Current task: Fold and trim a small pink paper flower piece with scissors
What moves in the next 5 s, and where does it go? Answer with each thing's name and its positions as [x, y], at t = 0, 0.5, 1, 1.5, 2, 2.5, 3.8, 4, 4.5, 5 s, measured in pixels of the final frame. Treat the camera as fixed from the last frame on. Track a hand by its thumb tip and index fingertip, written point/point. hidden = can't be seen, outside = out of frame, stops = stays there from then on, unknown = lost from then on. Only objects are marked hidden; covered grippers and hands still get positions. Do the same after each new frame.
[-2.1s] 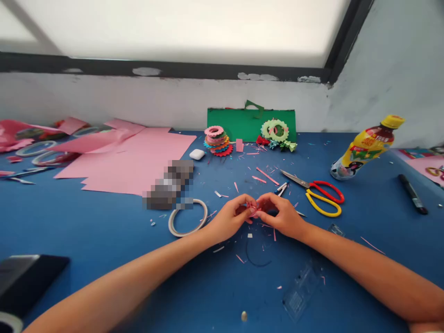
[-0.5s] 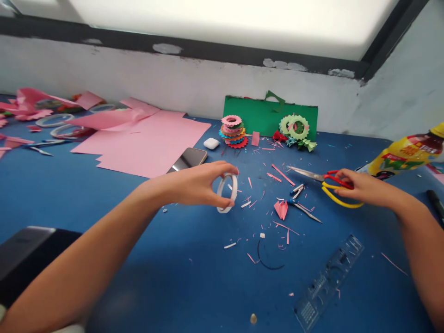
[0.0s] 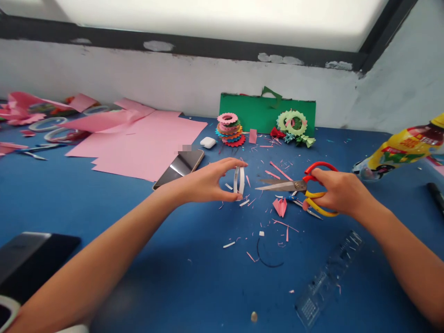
white tape roll: [239, 181] [246, 188] [248, 190] [248, 190] [232, 191] stops
scissors with red and yellow handles: [304, 187] [296, 191] [296, 192] [296, 192] [300, 186] [295, 191] [322, 171] stops
left hand: [240, 196]/[249, 166] [246, 208]/[257, 171] [248, 209]/[257, 172] [250, 208]/[258, 172] [244, 200]/[249, 165] [253, 189]/[255, 188] [274, 223]/[287, 206] [269, 203]/[272, 192] [281, 207]/[280, 206] [286, 202]/[279, 199]
right hand: [304, 195]/[311, 180] [296, 199]/[305, 184] [296, 200]/[307, 186] [297, 198]/[308, 186] [299, 192]/[315, 183] [297, 196]/[307, 185] [291, 213]/[286, 213] [297, 195]/[295, 195] [286, 204]/[287, 197] [287, 200]/[292, 187]

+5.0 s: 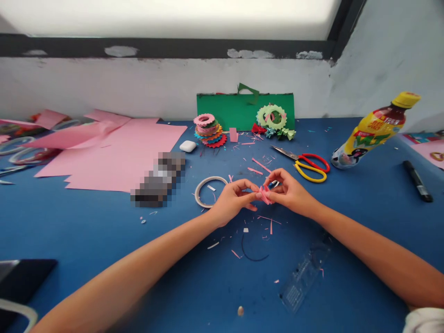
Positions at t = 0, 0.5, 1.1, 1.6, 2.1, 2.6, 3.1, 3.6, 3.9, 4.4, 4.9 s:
folded pink paper flower piece: [264, 194] [263, 194] [266, 189] [268, 193] [255, 176] [251, 180] [232, 186] [221, 199] [216, 200] [217, 195] [218, 195]
scissors with red and yellow handles: [300, 162] [300, 162] [300, 162] [300, 162] [301, 161] [295, 164] [310, 155] [312, 180] [308, 179] [306, 177] [302, 180]
left hand: [263, 196]/[258, 194] [261, 193]/[256, 192] [261, 189]/[261, 182] [264, 194]/[263, 192] [251, 178]/[253, 178] [246, 178]/[251, 183] [227, 187]/[237, 200] [214, 203]/[219, 213] [206, 210]/[208, 224] [204, 207]/[208, 217] [203, 210]/[207, 216]
right hand: [266, 194]/[270, 181] [265, 199]/[269, 181] [268, 187]/[270, 188] [265, 191]/[270, 190] [316, 176]/[323, 169] [305, 172]/[307, 168] [297, 174]/[307, 159] [301, 186]/[324, 175] [299, 184]/[322, 174] [297, 182]/[325, 174] [292, 185]/[317, 176]

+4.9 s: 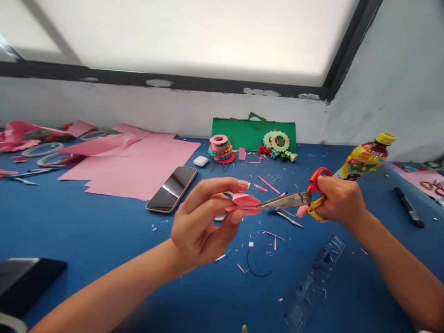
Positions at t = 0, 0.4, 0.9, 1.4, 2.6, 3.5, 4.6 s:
folded pink paper flower piece: [246, 203] [245, 205] [247, 206] [252, 207] [250, 203] [255, 184] [273, 208]
scissors with red and yellow handles: [305, 198] [302, 198] [300, 200] [296, 204] [297, 200] [298, 178] [293, 187]
left hand: [238, 213]/[238, 218] [238, 215]/[238, 219] [241, 216]/[240, 223] [249, 219]/[244, 223] [242, 213]/[244, 219] [246, 188]/[254, 191] [267, 205]/[272, 217]
right hand: [297, 202]/[318, 195] [294, 203]/[312, 192] [292, 205]/[310, 196] [288, 208]/[307, 199] [290, 205]/[307, 196] [295, 188]/[305, 184] [280, 207]/[276, 208]

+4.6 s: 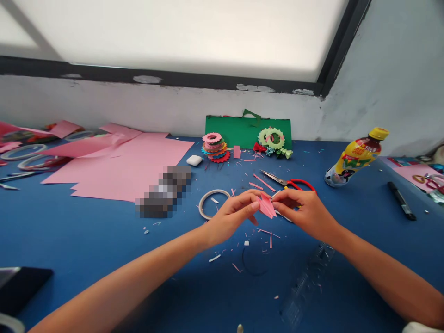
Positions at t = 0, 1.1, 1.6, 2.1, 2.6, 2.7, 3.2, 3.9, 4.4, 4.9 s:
folded pink paper flower piece: [266, 206] [268, 209] [268, 211] [268, 209] [267, 213] [267, 213] [270, 215] [270, 214] [263, 212] [264, 214]
left hand: [261, 203]/[265, 216] [270, 216]/[271, 206] [265, 216]/[272, 208] [266, 210]/[267, 208] [267, 213]/[270, 208] [268, 214]/[271, 208] [270, 217]/[272, 211] [265, 211]/[270, 208] [261, 209]/[264, 206] [262, 211]/[265, 208]
right hand: [274, 206]/[271, 206] [271, 219]/[278, 205] [272, 216]/[278, 205] [274, 218]/[270, 215] [271, 216]/[271, 214] [271, 217]/[272, 216] [272, 215]/[276, 215] [285, 189]/[283, 189] stops

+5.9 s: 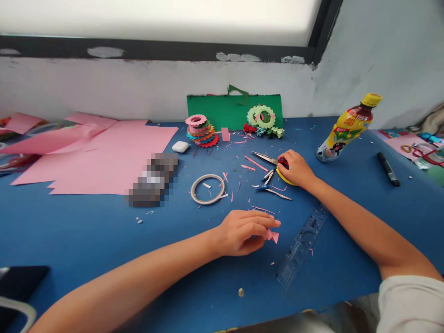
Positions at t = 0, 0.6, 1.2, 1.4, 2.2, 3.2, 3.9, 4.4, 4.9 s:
folded pink paper flower piece: [272, 236] [263, 223] [224, 180] [217, 179] [219, 190] [225, 205] [227, 209] [238, 206] [246, 182]
scissors with red and yellow handles: [279, 165] [278, 165] [284, 158] [271, 181] [280, 172] [285, 179] [288, 179] [310, 157] [280, 154]
left hand: [262, 239]/[269, 243] [260, 230]/[258, 227] [224, 182]/[218, 183] [217, 179]/[209, 181] [223, 190]/[217, 191] [230, 206]/[228, 209] [234, 213]/[231, 214] [235, 209]/[233, 211] [244, 178]/[246, 175]
right hand: [279, 165]/[279, 161] [282, 172]/[288, 168] [283, 169]/[296, 154] [275, 183]/[295, 174] [288, 167]/[303, 167] [287, 175]/[307, 170] [287, 174]/[307, 170] [293, 164]/[312, 152] [283, 162]/[287, 153]

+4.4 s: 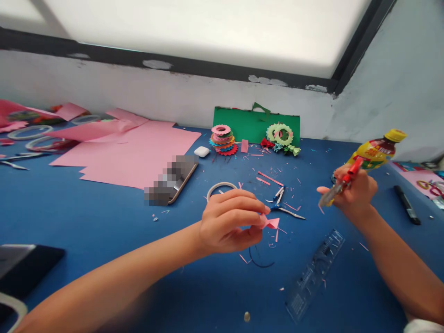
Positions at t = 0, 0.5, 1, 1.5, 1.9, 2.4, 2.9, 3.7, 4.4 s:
folded pink paper flower piece: [271, 222] [269, 197] [263, 197] [265, 201] [269, 212] [270, 212] [270, 214] stops
scissors with red and yellow handles: [341, 184] [298, 173] [302, 175] stops
blue and silver drawing compass: [277, 206] [277, 206] [277, 206] [298, 172] [305, 186] [296, 191] [296, 191] [295, 205] [298, 204]
left hand: [266, 225]/[268, 227] [269, 193]/[269, 190] [264, 196]/[262, 192] [265, 197]/[266, 196] [271, 204]/[270, 206] [272, 204]/[271, 207] [272, 206]/[271, 209] stops
right hand: [316, 186]/[335, 177] [298, 181]/[302, 172] [295, 220]/[299, 214] [291, 191]/[292, 189] [282, 201]/[283, 201] [278, 204]/[278, 203] [277, 205]/[278, 205] [279, 213]/[278, 216] [280, 211]/[280, 213]

